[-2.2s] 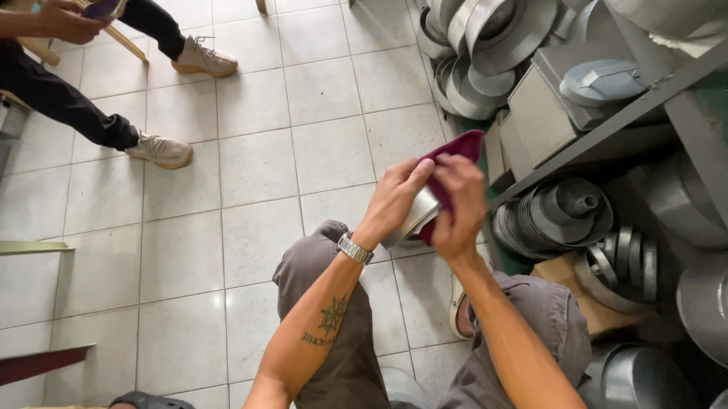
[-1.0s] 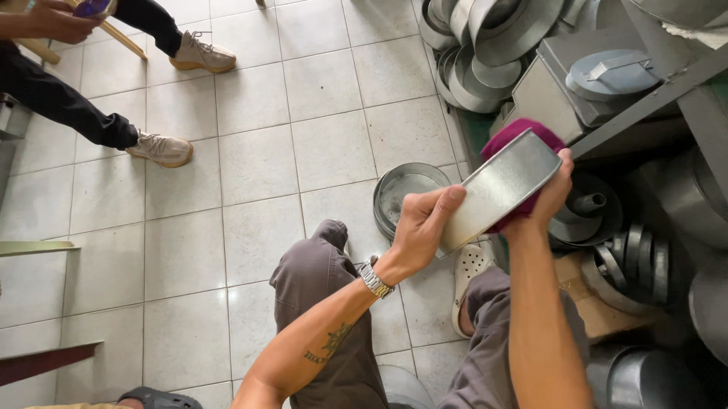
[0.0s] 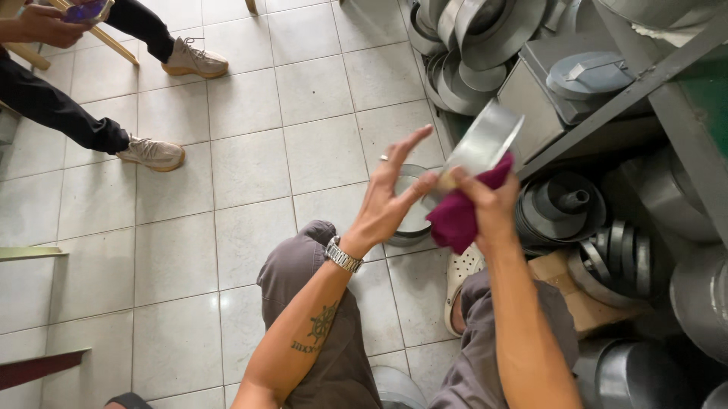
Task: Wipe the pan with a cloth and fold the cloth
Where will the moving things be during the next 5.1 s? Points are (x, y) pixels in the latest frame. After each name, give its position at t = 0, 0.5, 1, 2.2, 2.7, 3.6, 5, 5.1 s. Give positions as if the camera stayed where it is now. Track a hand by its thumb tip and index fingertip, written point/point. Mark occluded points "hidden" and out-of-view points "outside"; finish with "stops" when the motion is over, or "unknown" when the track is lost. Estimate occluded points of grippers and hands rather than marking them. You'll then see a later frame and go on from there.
round metal cake pan: (478, 153) (424, 180) (421, 180) (421, 161) (469, 165) (473, 167) (454, 155) (459, 172)
magenta cloth: (462, 211) (404, 245) (443, 187) (408, 212) (460, 205) (464, 212) (460, 218) (481, 220)
left hand: (441, 179)/(433, 127) (402, 155)/(389, 124) (400, 145)/(395, 123) (408, 167)/(391, 122) (465, 201)/(445, 153) (464, 201)/(445, 160) (459, 183)/(437, 144) (466, 212)/(449, 158)
right hand: (446, 172)/(471, 160) (416, 249)/(377, 238) (436, 189)/(440, 172) (405, 237)/(381, 220) (464, 178)/(474, 164) (472, 176)/(476, 168) (477, 168)/(474, 173) (495, 167)/(496, 176)

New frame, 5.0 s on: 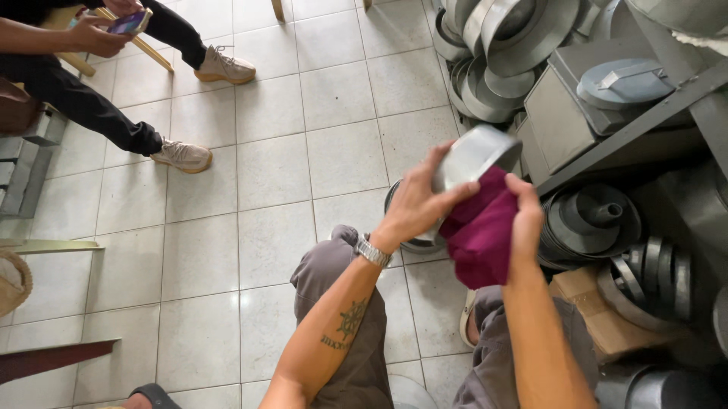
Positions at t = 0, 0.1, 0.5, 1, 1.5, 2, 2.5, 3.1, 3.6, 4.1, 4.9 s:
round metal cake pan: (475, 166) (481, 183) (469, 189) (481, 168) (470, 173) (476, 184) (490, 175) (489, 178) (488, 181) (486, 172) (500, 174)
magenta cloth: (481, 229) (502, 232) (491, 234) (471, 238) (469, 239) (488, 230) (504, 228) (485, 233) (496, 229) (489, 230) (498, 232)
left hand: (480, 195)/(458, 154) (487, 225)/(470, 168) (476, 220)/(462, 172) (479, 193)/(453, 170) (476, 212)/(448, 171) (460, 234)/(468, 171) (460, 240)/(470, 180) (463, 233)/(465, 169) (447, 228)/(453, 170) (435, 221)/(439, 169) (465, 225)/(451, 170)
right hand: (500, 179)/(497, 184) (519, 179)/(520, 187) (499, 183)/(497, 188) (479, 182)/(475, 185) (495, 181)/(485, 189) (499, 178)/(505, 202) (539, 165)/(526, 179) (509, 177)/(509, 196) (543, 176)/(532, 183) (493, 192)/(504, 192) (514, 191)/(521, 184)

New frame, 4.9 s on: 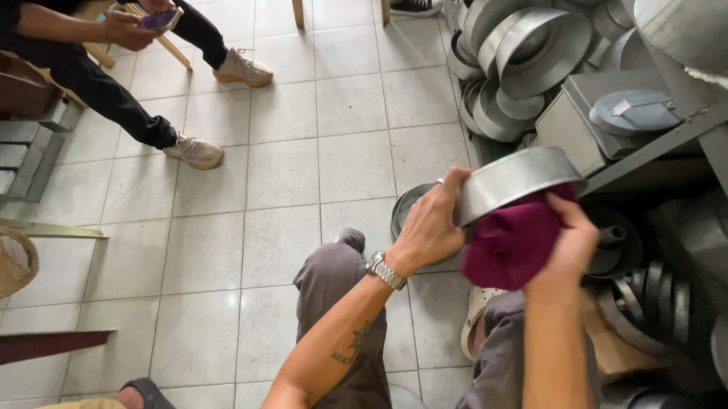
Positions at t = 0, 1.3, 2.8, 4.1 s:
round metal cake pan: (518, 185) (510, 189) (486, 204) (455, 232)
magenta cloth: (512, 241) (497, 239) (461, 196) (499, 271)
left hand: (482, 232)/(470, 179) (467, 249)/(479, 185) (430, 177)/(436, 158) (453, 191)/(445, 174)
right hand: (530, 202)/(536, 196) (531, 207)/(533, 203) (443, 239)/(435, 211) (481, 273)/(477, 265)

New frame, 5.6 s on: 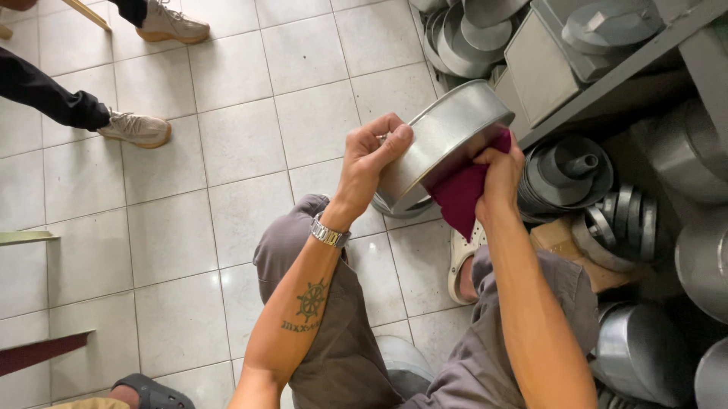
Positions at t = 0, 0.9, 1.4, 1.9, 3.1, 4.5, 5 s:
round metal cake pan: (444, 144) (460, 150) (442, 166) (416, 162) (461, 145) (448, 138) (442, 155)
magenta cloth: (464, 187) (468, 189) (452, 198) (448, 137) (459, 183) (457, 175) (463, 157)
left hand: (411, 133)/(410, 151) (421, 156)/(418, 167) (427, 154)/(424, 171) (408, 139)/(406, 165) (433, 142)/(440, 156) (415, 144)/(422, 151) (425, 137)/(412, 168)
right hand: (479, 169)/(484, 134) (493, 164)/(506, 141) (479, 158)/(483, 123) (454, 167)/(428, 140) (498, 157)/(509, 128) (488, 145)/(485, 137) (476, 154)/(460, 119)

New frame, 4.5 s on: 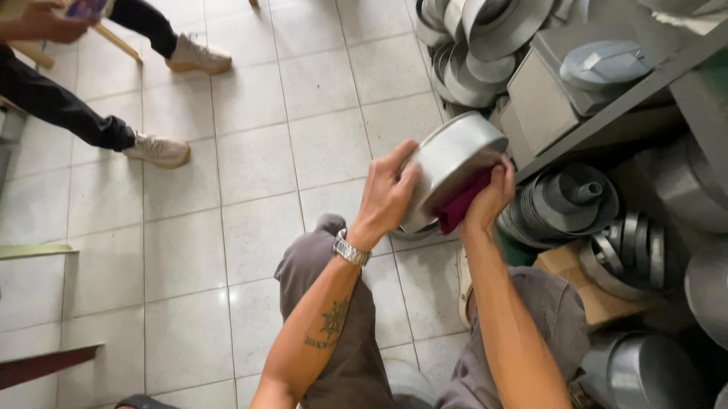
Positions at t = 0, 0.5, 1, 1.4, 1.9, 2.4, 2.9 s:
round metal cake pan: (452, 167) (444, 184) (433, 176) (505, 160) (478, 176) (450, 170) (444, 162)
magenta cloth: (462, 201) (465, 186) (506, 255) (466, 220) (485, 170) (445, 200) (439, 226)
left hand: (419, 173)/(426, 179) (428, 168)/(417, 196) (365, 124)/(371, 141) (478, 182)/(461, 122) (455, 146)/(444, 114) (432, 187)/(435, 125) (423, 157)/(412, 115)
right hand: (490, 173)/(488, 165) (477, 184)/(461, 151) (500, 223)/(488, 206) (444, 206)/(459, 181) (492, 193)/(502, 148) (458, 211)/(444, 180) (462, 234)/(435, 218)

